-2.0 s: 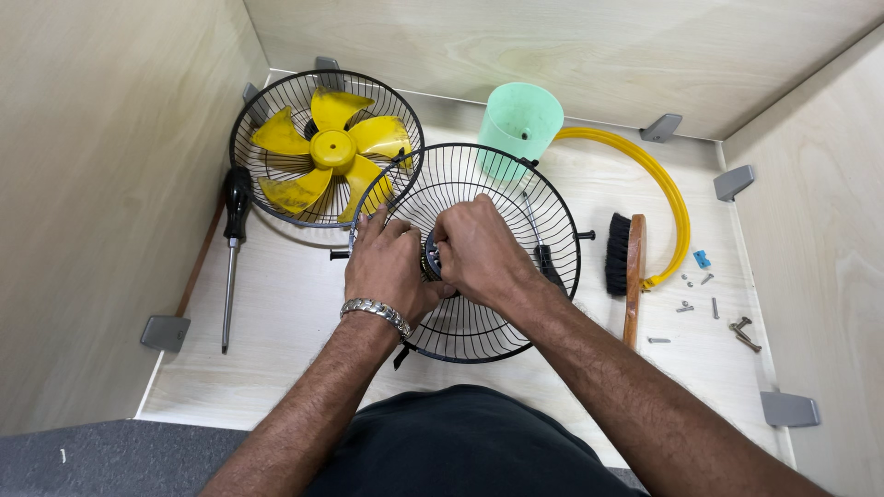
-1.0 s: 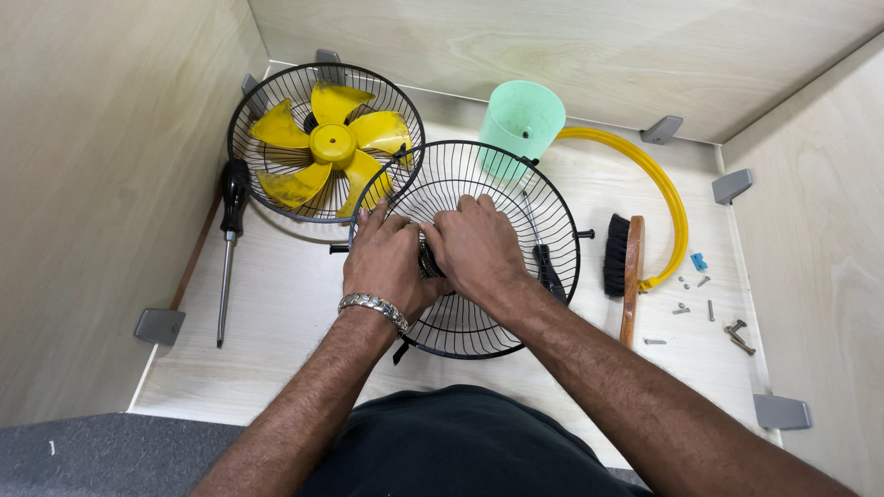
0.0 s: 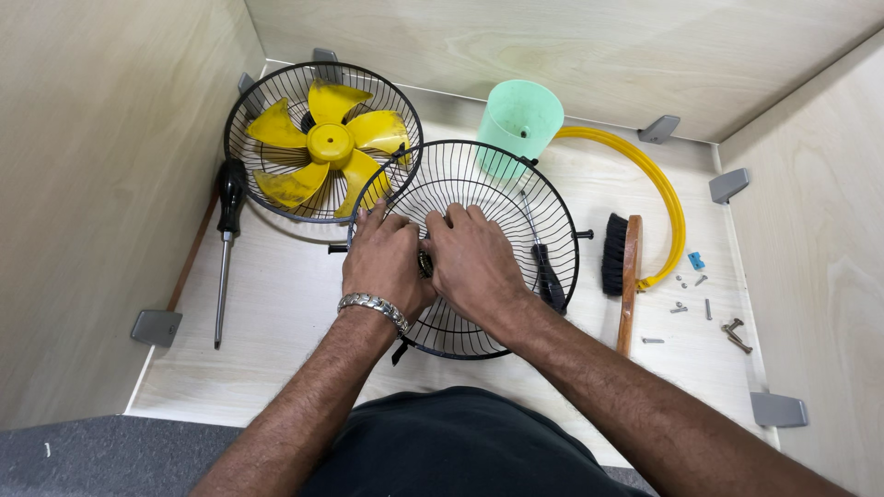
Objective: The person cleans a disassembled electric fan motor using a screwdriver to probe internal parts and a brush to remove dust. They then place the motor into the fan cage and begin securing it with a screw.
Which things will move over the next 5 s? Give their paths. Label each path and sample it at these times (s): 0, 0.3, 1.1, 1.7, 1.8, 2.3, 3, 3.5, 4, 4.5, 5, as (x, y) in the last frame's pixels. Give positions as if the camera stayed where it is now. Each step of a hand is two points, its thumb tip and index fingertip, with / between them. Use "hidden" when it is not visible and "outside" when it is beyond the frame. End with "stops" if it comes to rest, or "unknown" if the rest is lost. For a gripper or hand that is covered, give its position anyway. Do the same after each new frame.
black fan motor: (439, 257) (442, 250) (445, 251) (450, 250) (450, 251) (449, 250) (447, 253) (447, 251) (460, 257) (459, 255) (463, 250)
left hand: (431, 280)/(413, 239) (431, 285)/(414, 236) (438, 287)/(413, 240) (440, 290)/(409, 238) (444, 291)/(408, 237) (448, 292)/(407, 239) (443, 289)/(405, 238) (439, 287)/(408, 235) (449, 272)/(426, 240) (397, 228)/(385, 215) (401, 278)/(391, 258)
right hand: (424, 245)/(437, 225) (444, 252)/(436, 225) (432, 250)/(441, 244) (459, 262)/(443, 234) (454, 267)/(448, 235) (442, 242)/(450, 237) (431, 252)/(442, 241) (423, 241)/(444, 251) (460, 214)/(467, 238) (486, 228)/(477, 237) (485, 248)/(486, 242)

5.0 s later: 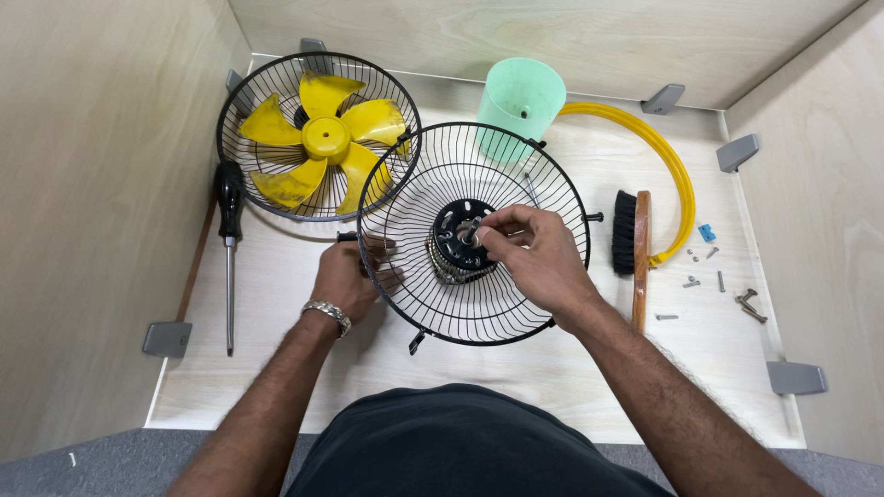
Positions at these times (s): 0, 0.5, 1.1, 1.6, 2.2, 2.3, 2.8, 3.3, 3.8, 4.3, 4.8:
small silver screw: hidden hidden hidden (424, 244) (448, 224) (452, 220) (474, 228) (469, 236) (470, 240) (468, 234) (453, 229)
tiny brass screw: (692, 279) (692, 279) (692, 279) (692, 279) hidden hidden hidden hidden hidden hidden (665, 271)
left hand: (402, 273)/(391, 253) (370, 273)/(367, 275) (372, 219)/(366, 211) (428, 254)/(426, 243) (439, 210)/(448, 215) (434, 205)/(452, 216) (473, 228)/(466, 240) (466, 241)/(458, 247) (471, 245)/(462, 252) (445, 239)/(464, 229) (452, 233)/(446, 224)
right hand: (484, 238)/(485, 231) (476, 239)/(477, 222) (429, 261)/(452, 227) (445, 266)/(464, 227) (673, 259)/(675, 259) (668, 286)/(674, 284) (663, 290)/(665, 290) (653, 281)/(662, 282) (665, 287)/(666, 282) (661, 294)/(666, 281) (658, 279)/(663, 274)

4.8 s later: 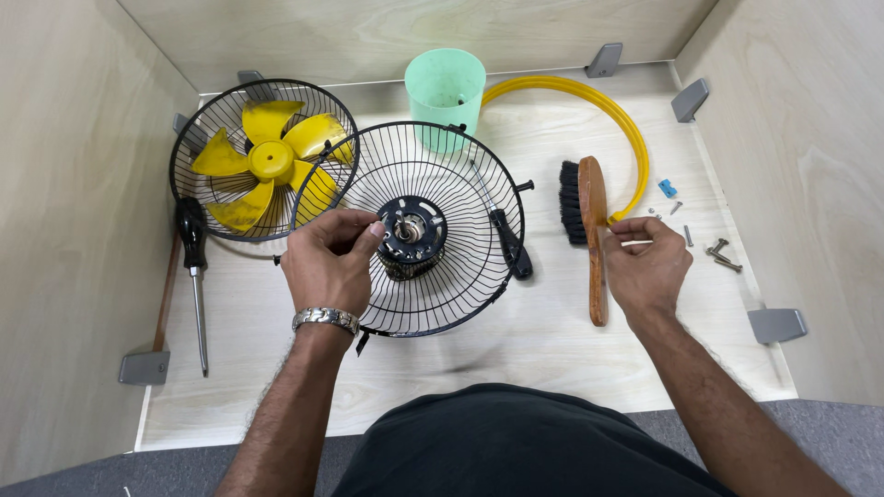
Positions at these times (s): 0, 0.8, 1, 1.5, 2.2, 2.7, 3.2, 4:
tiny brass screw: (608, 228) (610, 250) stops
right hand: (607, 236)/(613, 231) (417, 228)/(427, 198) (413, 238)/(416, 218) (398, 258)/(412, 225) stops

